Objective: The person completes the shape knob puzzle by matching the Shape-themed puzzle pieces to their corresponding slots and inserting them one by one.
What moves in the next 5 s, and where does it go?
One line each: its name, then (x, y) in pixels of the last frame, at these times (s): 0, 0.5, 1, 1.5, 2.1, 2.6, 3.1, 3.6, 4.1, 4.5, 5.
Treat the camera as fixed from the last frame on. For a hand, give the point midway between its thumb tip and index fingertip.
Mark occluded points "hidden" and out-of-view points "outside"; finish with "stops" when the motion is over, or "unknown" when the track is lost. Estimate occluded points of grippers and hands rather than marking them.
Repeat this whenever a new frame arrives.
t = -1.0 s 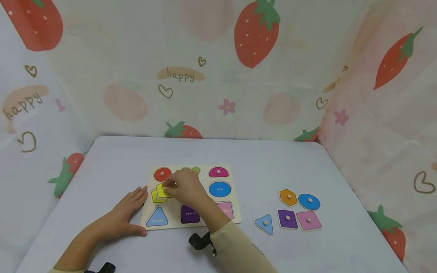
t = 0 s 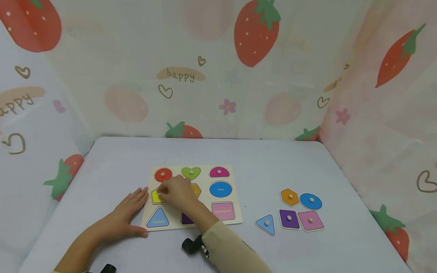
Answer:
right hand: (160, 188) (160, 188) (160, 186) (171, 187) (219, 181) (250, 179) (267, 180) (278, 188) (281, 191) (281, 192) (280, 189)

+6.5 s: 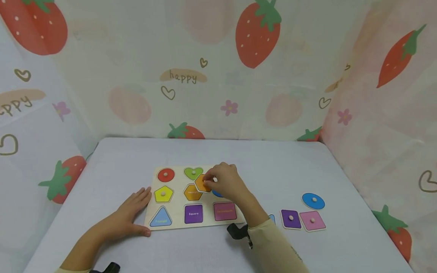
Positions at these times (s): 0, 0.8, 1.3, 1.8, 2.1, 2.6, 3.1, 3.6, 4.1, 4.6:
orange hexagon puzzle piece: (203, 184) (193, 190) stops
right hand: (202, 179) (193, 185) (192, 187) (192, 187) (193, 187) (201, 189) (224, 184) (247, 178) (274, 177) (288, 178)

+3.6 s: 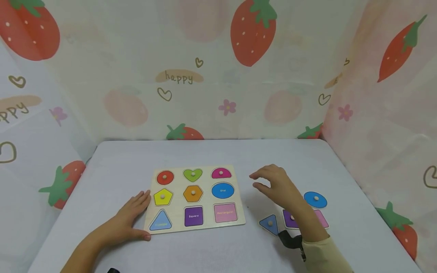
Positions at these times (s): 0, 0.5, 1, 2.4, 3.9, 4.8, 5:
blue oval puzzle piece: (315, 199) (315, 199) (315, 199) (315, 199) (308, 187) (264, 167) (252, 167)
right hand: (247, 178) (274, 177) (289, 177) (305, 192) (300, 181) (259, 163) (247, 163)

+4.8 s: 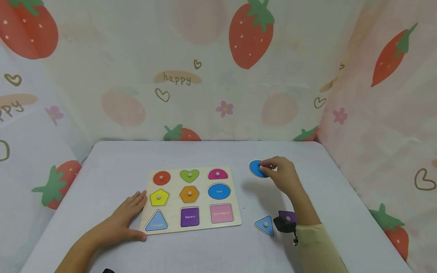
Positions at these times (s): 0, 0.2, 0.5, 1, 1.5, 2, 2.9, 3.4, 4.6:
blue oval puzzle piece: (260, 168) (248, 168) (232, 170) (221, 177) (217, 186) (218, 191) stops
right hand: (255, 164) (244, 164) (229, 166) (219, 173) (215, 181) (215, 185) (218, 181) (242, 180) (259, 221)

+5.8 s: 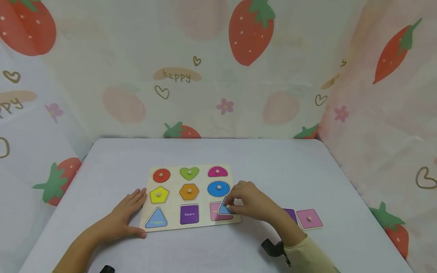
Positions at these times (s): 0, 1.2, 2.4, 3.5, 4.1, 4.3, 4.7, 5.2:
light blue triangle puzzle piece: (226, 207) (172, 202) (155, 220) stops
right hand: (223, 204) (170, 199) (155, 213) (172, 200) (210, 194) (221, 193) (246, 194) (270, 199)

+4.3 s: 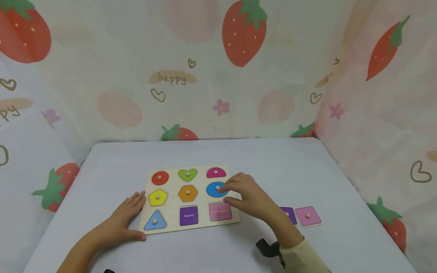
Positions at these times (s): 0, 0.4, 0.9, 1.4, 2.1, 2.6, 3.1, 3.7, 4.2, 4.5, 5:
purple square puzzle piece: (289, 215) (289, 215) (289, 215) (289, 215) (286, 215) (287, 215) (283, 207) (267, 197) (245, 192) (232, 190) (211, 195)
right hand: (219, 194) (244, 194) (268, 198) (276, 205) (277, 209) (278, 209) (275, 201) (259, 193) (239, 188) (227, 187) (207, 190)

